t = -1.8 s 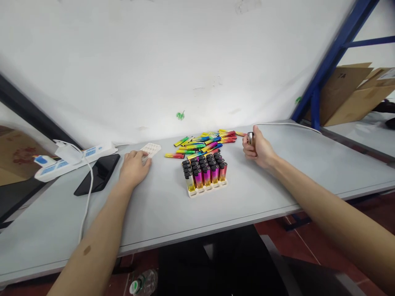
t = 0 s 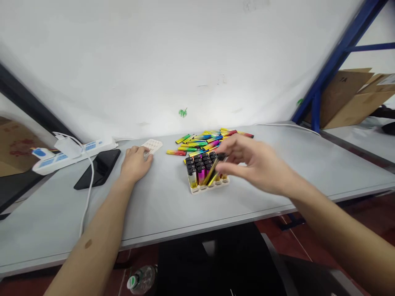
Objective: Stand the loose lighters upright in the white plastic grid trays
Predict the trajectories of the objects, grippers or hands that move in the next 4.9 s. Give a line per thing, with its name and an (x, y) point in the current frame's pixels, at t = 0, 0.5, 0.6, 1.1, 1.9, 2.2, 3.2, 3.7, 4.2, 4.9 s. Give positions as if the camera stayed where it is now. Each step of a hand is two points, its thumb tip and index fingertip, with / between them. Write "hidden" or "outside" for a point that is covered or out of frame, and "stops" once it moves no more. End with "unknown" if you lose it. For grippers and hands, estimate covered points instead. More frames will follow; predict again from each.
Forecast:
silver and gold lighter: (212, 171) (193, 182) stops
magenta and gold lighter: hidden hidden hidden hidden (241, 135) (242, 136) (244, 137) (235, 135) (206, 176) (202, 180)
right hand: (216, 167)/(217, 158) (190, 183)/(191, 176) (193, 164)/(195, 162) (220, 148)/(216, 144) (234, 125)/(238, 131) (242, 119)/(241, 139) (242, 128)/(245, 139) (233, 126)/(230, 132) (206, 181)/(207, 171) (229, 149)/(227, 147)

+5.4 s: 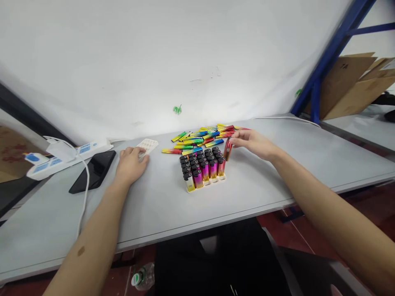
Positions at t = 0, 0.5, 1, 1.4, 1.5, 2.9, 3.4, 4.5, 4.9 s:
red and gold lighter: (228, 150) (237, 141) (242, 141) (244, 136) (248, 135) (228, 162) (206, 174) stops
red and gold lighter: (172, 151) (172, 151) (172, 151) (172, 151) (172, 151) (172, 151) (174, 151) (196, 143) (219, 125)
left hand: (147, 156)/(145, 152) (147, 155)/(144, 152) (147, 155)/(144, 152) (147, 155)/(144, 152) (147, 155)/(145, 151) (160, 154)/(161, 152) (169, 157)/(169, 155) (190, 143)/(193, 139) (186, 161)/(193, 154)
right hand: (229, 140)/(233, 144) (234, 130)/(229, 134) (238, 121)/(234, 139) (242, 123)/(245, 139) (246, 125)/(249, 137) (228, 159)/(233, 150) (205, 176)/(205, 173) (202, 144)/(200, 139) (228, 116)/(226, 125)

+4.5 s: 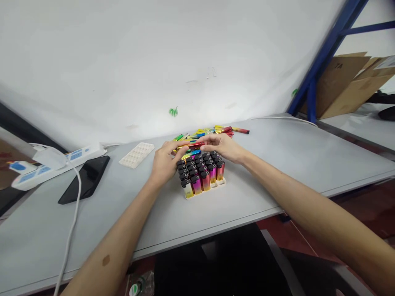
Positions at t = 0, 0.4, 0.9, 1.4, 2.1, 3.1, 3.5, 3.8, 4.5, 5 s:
red and gold lighter: (193, 146) (217, 127) (226, 136) (228, 139) (235, 135) (228, 139) (237, 150) (222, 169) (215, 176) (214, 177)
magenta and gold lighter: hidden hidden (180, 159) (180, 159) (181, 158) (180, 159) (181, 157) (181, 155) (182, 150) (184, 142)
left hand: (187, 146)/(190, 142) (184, 164)/(190, 157) (175, 166)/(184, 157) (174, 166)/(180, 159) (176, 164)/(181, 159) (177, 166)/(180, 161) (178, 168)/(182, 164) (177, 165)/(180, 166) (176, 156)/(180, 153) (179, 152)/(182, 146)
right hand: (200, 147)/(197, 142) (225, 118)/(223, 127) (227, 119)/(220, 134) (225, 121)/(218, 139) (233, 124)/(235, 137) (228, 122)/(224, 139) (229, 143)/(236, 144) (221, 171)/(229, 163) (208, 181)/(231, 180) (186, 145)/(186, 142)

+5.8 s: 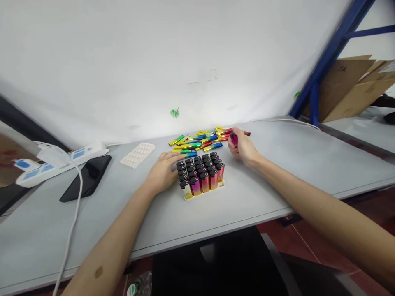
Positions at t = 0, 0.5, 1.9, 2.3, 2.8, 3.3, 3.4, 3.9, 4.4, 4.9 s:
white plastic grid tray: (203, 186) (203, 186) (203, 186) (203, 186) (185, 182) (138, 166) (136, 163) (136, 158) (136, 153) (136, 153)
white plastic grid tray: (138, 155) (138, 155) (142, 154) (145, 156) (134, 146) (124, 109) (128, 109) (141, 121) (220, 180) (211, 177)
silver and gold lighter: (186, 190) (186, 190) (186, 190) (186, 190) (167, 183) (120, 166) (119, 164) (119, 158) (119, 153) (119, 153)
magenta and gold lighter: (196, 187) (196, 187) (196, 187) (196, 187) (176, 181) (127, 165) (126, 162) (126, 156) (126, 151) (126, 151)
red and gold lighter: (205, 183) (205, 183) (205, 183) (205, 183) (185, 179) (136, 163) (134, 160) (134, 155) (133, 150) (133, 150)
red and gold lighter: (214, 179) (214, 179) (214, 179) (214, 179) (195, 177) (144, 162) (142, 158) (141, 153) (140, 148) (140, 148)
magenta and gold lighter: (235, 140) (238, 138) (223, 176) (222, 177) (203, 174) (153, 160) (150, 156) (148, 151) (147, 146) (147, 146)
left hand: (178, 169)/(185, 159) (176, 167)/(181, 160) (152, 159)/(146, 157) (152, 160)/(140, 155) (144, 148)/(123, 145) (133, 120)/(107, 109) (138, 121)/(112, 109) (150, 131)/(131, 117) (217, 199)/(219, 166) (211, 193)/(208, 163)
right hand: (231, 127)/(235, 144) (236, 125)/(238, 142) (222, 177)/(225, 169) (222, 192)/(220, 154) (201, 191)/(196, 157) (153, 176)/(159, 153) (149, 171)/(155, 150) (150, 161)/(151, 144) (220, 139)/(216, 139) (218, 148)/(219, 143)

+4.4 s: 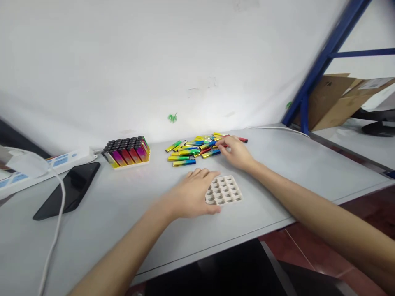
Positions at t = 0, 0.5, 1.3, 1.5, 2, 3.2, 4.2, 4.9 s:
white plastic grid tray: (222, 190) (215, 187) stops
blue and gold lighter: (211, 153) (213, 153) (236, 146) (236, 145) (236, 145) (197, 168) (193, 172) (193, 172)
left hand: (220, 210)/(220, 175) (213, 204)/(208, 171) (209, 183)/(203, 172) (207, 181)/(202, 173) (204, 176)/(199, 171) (184, 179)/(192, 173) (205, 199)/(191, 184) (196, 178)/(189, 179)
right hand: (220, 146)/(216, 146) (218, 155)/(218, 150) (229, 130)/(232, 140) (233, 127)/(234, 145) (232, 133)/(236, 147) (192, 167)/(197, 164) (228, 149)/(229, 144) (224, 141)/(229, 143)

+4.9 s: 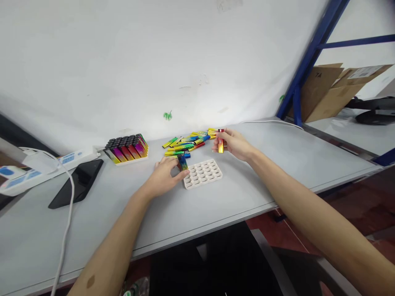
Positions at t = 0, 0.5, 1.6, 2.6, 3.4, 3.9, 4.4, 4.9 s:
red and gold lighter: (221, 141) (221, 142) (222, 141) (195, 161) (192, 161) stops
green and gold lighter: hidden hidden hidden hidden (195, 141) (220, 134) (218, 138) (218, 139)
left hand: (189, 170)/(183, 172) (186, 166)/(179, 171) (196, 185)/(187, 170) (200, 191)/(192, 167) (198, 189)/(190, 166) stops
right hand: (214, 135)/(219, 136) (217, 130)/(215, 139) (218, 130)/(223, 143) (191, 162)/(196, 163) (192, 149)/(191, 144) (217, 120)/(217, 133) (215, 130)/(218, 139) (214, 131)/(217, 140)

